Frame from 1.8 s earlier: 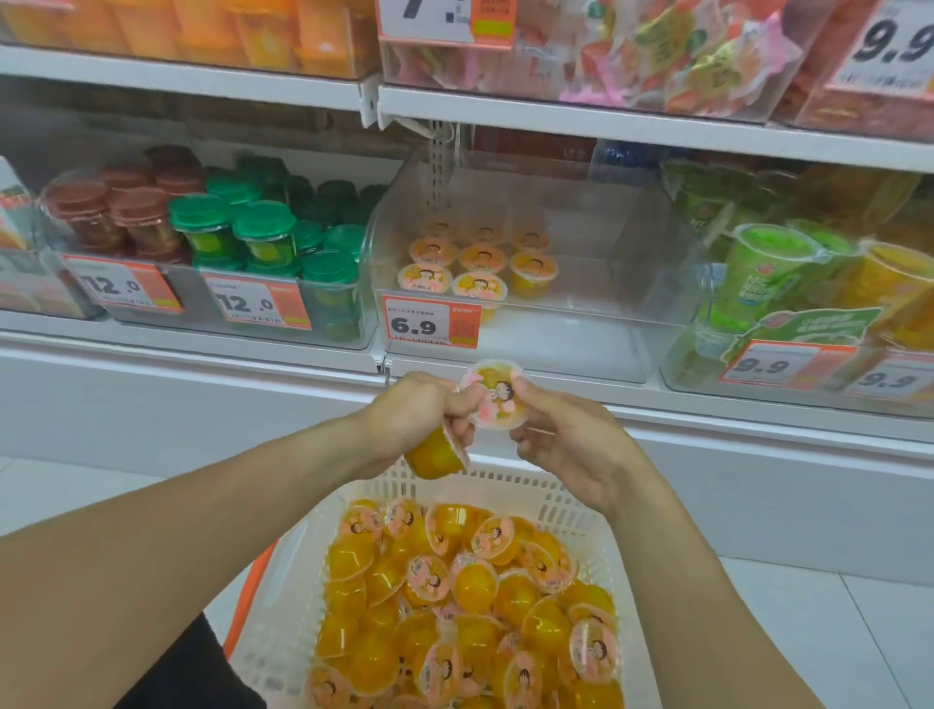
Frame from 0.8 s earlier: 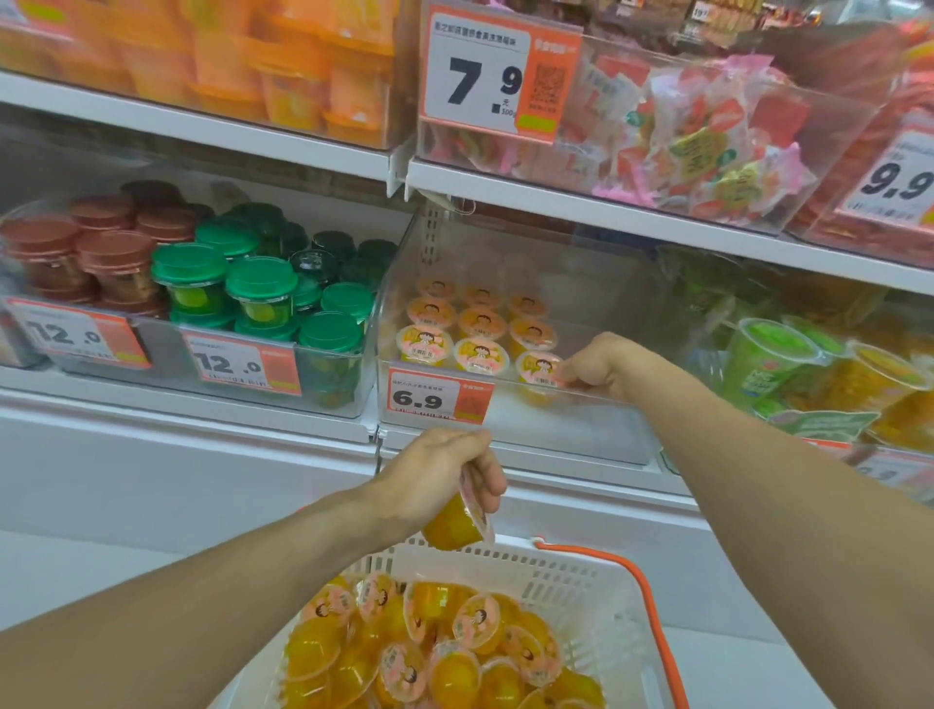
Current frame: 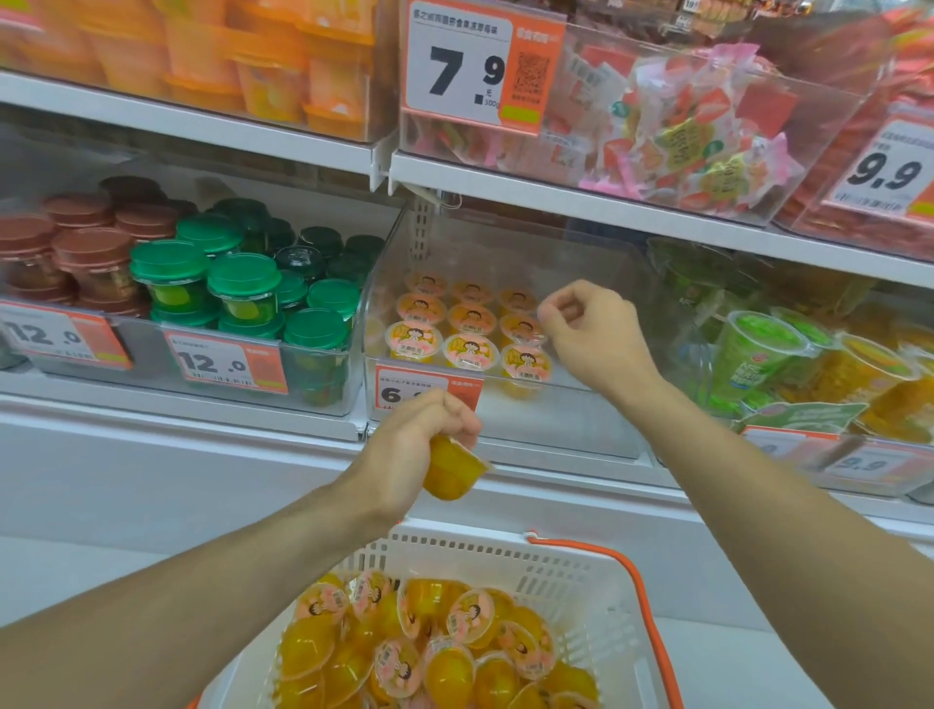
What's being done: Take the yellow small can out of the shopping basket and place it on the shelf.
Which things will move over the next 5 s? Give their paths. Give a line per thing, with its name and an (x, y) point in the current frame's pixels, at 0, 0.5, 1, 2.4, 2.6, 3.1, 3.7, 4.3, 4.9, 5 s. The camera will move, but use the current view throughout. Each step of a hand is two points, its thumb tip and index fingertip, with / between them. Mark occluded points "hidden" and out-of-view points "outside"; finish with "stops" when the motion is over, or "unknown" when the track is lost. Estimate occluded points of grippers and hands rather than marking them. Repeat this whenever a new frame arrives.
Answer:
yellow jelly cup with pink lid: (454, 468) (471, 395) (477, 363) (566, 322) (563, 321) stops
yellow jelly cup with pink lid: hidden hidden hidden hidden hidden hidden hidden (502, 663) (566, 384) (565, 388)
yellow jelly cup with pink lid: hidden hidden hidden hidden hidden hidden hidden (406, 636) (496, 426) (506, 431)
left hand: (457, 424)/(480, 433) (482, 410)/(484, 370) (443, 359)/(456, 342) (450, 420)/(471, 369) (442, 413)/(465, 369) (440, 575)/(420, 577) outside (419, 624)/(446, 624) (545, 363)/(553, 382) (546, 362)/(563, 377)
right hand: (546, 307)/(543, 315) (485, 411)/(488, 407) (500, 382)/(507, 383) (561, 319)/(567, 311) (560, 314)/(561, 312) (487, 519)/(481, 510) outside (467, 694)/(493, 641) (573, 426)/(565, 368) (560, 439)/(554, 373)

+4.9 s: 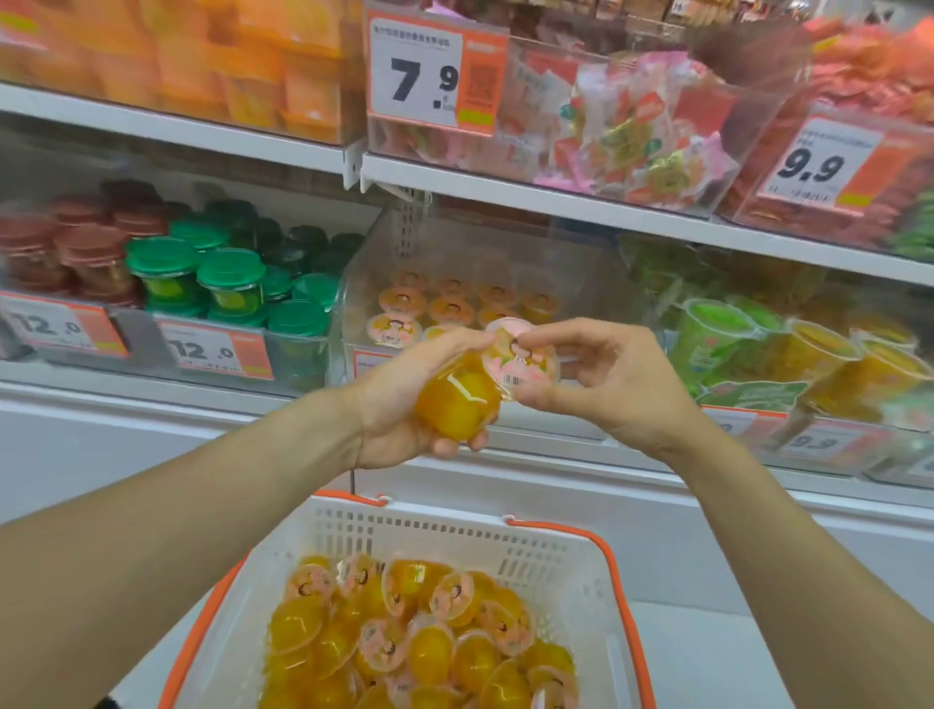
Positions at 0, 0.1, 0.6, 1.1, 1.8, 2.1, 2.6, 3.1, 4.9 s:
yellow jelly cup with pink lid: (518, 358) (520, 363) (552, 337) (548, 333) (544, 330) stops
yellow jelly cup with pink lid: (458, 399) (468, 403) (472, 389) (472, 401) (489, 395) (522, 358) (537, 317) (553, 359) (549, 366)
left hand: (498, 340)/(514, 360) (501, 339)/(522, 356) (484, 340)/(490, 375) (483, 350)/(488, 388) (498, 341)/(504, 381) (513, 313)/(517, 341) (511, 313)/(510, 304) (489, 392)/(468, 362) outside/(365, 689)
right hand: (522, 394)/(520, 345) (512, 407)/(511, 350) (541, 355)/(540, 341) (558, 349)/(559, 337) (545, 338)/(551, 345) (565, 291)/(553, 298) (566, 329)/(565, 315) (578, 367)/(576, 356) outside

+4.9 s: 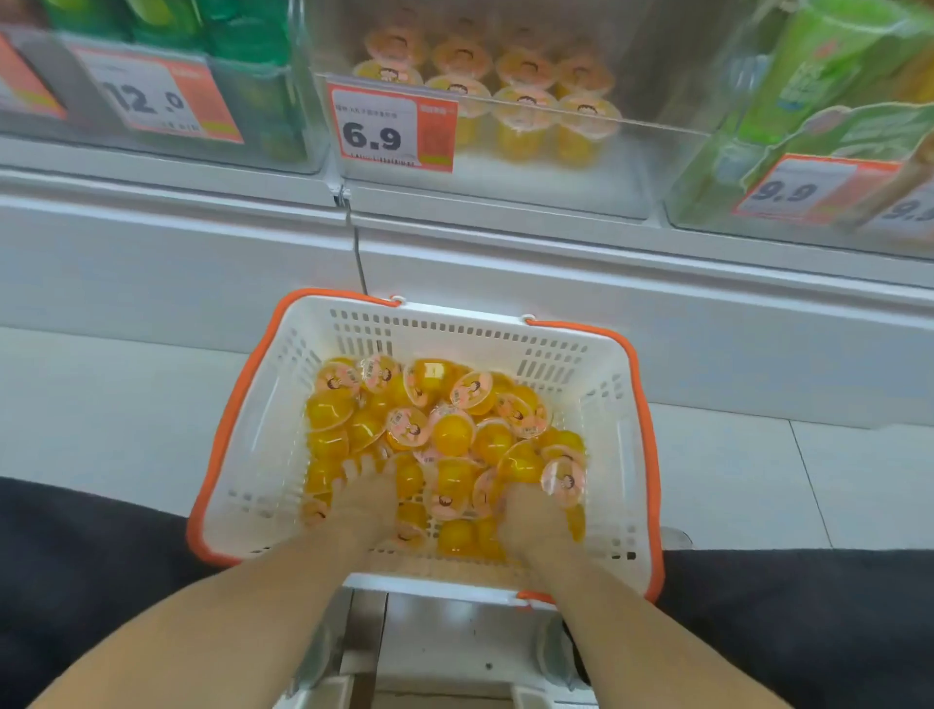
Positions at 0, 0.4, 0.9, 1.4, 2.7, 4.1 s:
yellow jelly cup with pink lid: hidden hidden (461, 405) (455, 310) hidden hidden
yellow jelly cup with pink lid: hidden hidden (377, 433) (361, 360) (418, 237) (480, 148)
left hand: (399, 519)/(394, 463) (405, 503)/(392, 478) (394, 403)/(423, 433) (442, 312)/(416, 339) (359, 133)/(388, 169) (373, 158)/(382, 76)
right hand: (508, 519)/(503, 514) (499, 531)/(520, 531) (473, 396)/(459, 408) (440, 260)/(438, 273) (394, 93)/(389, 103) (479, 83)/(474, 79)

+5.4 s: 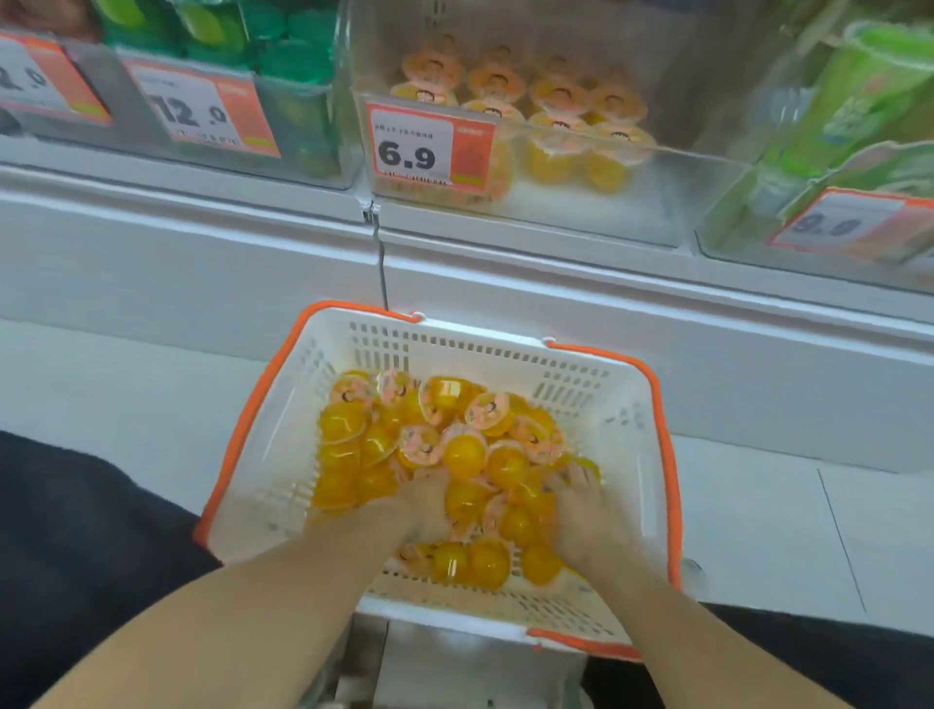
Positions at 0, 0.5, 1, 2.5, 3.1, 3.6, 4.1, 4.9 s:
yellow jelly cup with pink lid: hidden (570, 506) (569, 510) (587, 56) (553, 178) stops
yellow jelly cup with pink lid: hidden hidden (469, 485) (501, 237) (488, 211) (508, 168) (573, 99) (620, 188)

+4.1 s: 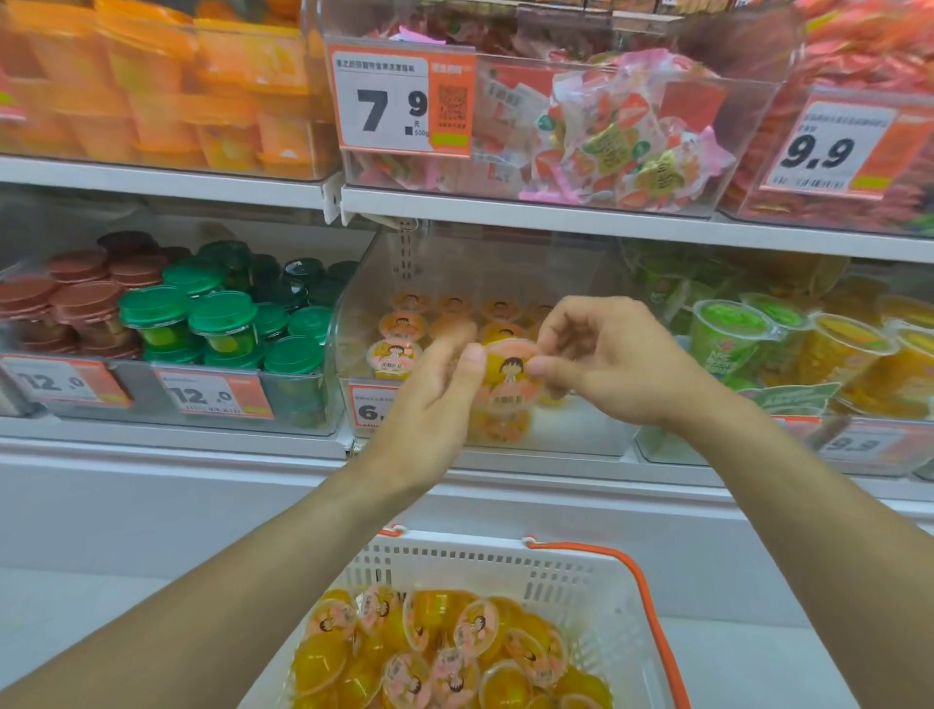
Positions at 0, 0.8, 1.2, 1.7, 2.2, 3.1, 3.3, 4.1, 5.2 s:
yellow jelly cup with pink lid: (508, 374) (561, 412) (560, 421) stops
yellow jelly cup with pink lid: hidden hidden hidden hidden hidden outside (491, 656) (580, 426) (555, 326)
yellow jelly cup with pink lid: hidden hidden hidden hidden hidden (392, 708) (413, 656) (535, 497) (512, 391)
left hand: (482, 348)/(488, 325) (472, 422)/(452, 390) (471, 427)/(452, 390) (442, 610)/(446, 604) outside (390, 701)/(404, 700) (431, 607)/(442, 625) (565, 418)/(536, 470) (503, 325)/(504, 359)
right hand: (526, 367)/(545, 359) (602, 383)/(590, 396) (560, 365)/(588, 408) (492, 588)/(493, 586) outside outside (489, 672)/(489, 637) (602, 464)/(594, 423) (572, 338)/(589, 328)

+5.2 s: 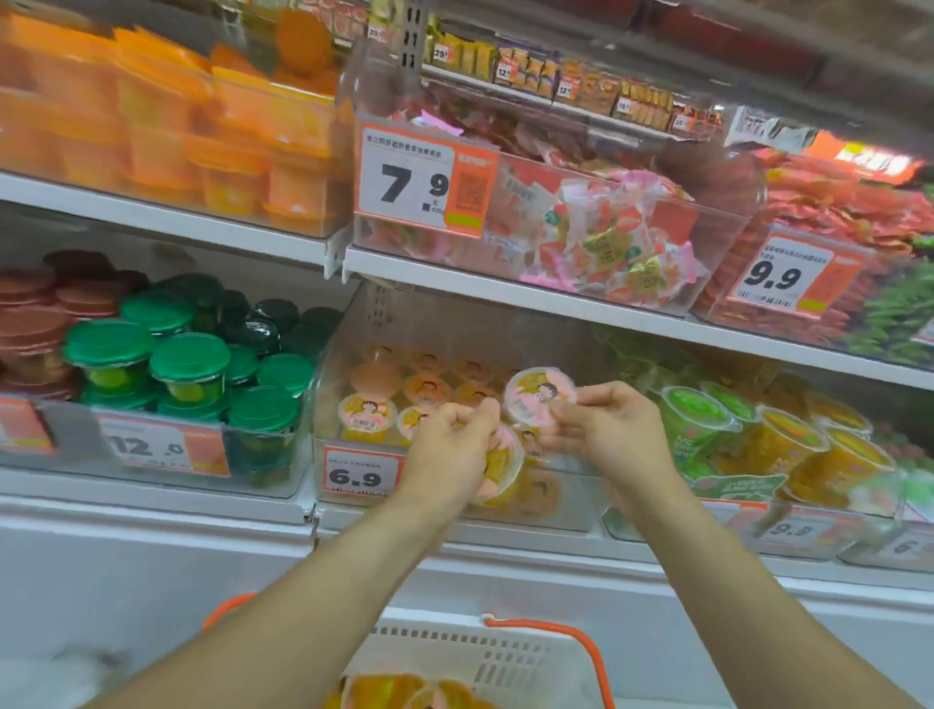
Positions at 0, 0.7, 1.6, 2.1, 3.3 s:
yellow jelly cup with pink lid: (498, 465) (473, 412) (496, 396) (517, 386) (551, 390)
left hand: (492, 396)/(492, 431) (469, 385)/(463, 383) (504, 382)/(482, 364) (497, 373)/(506, 367) (495, 428)/(476, 406)
right hand: (554, 412)/(571, 404) (505, 374)/(552, 353) (512, 395)/(511, 399) (502, 417)/(541, 399) (566, 382)/(568, 383)

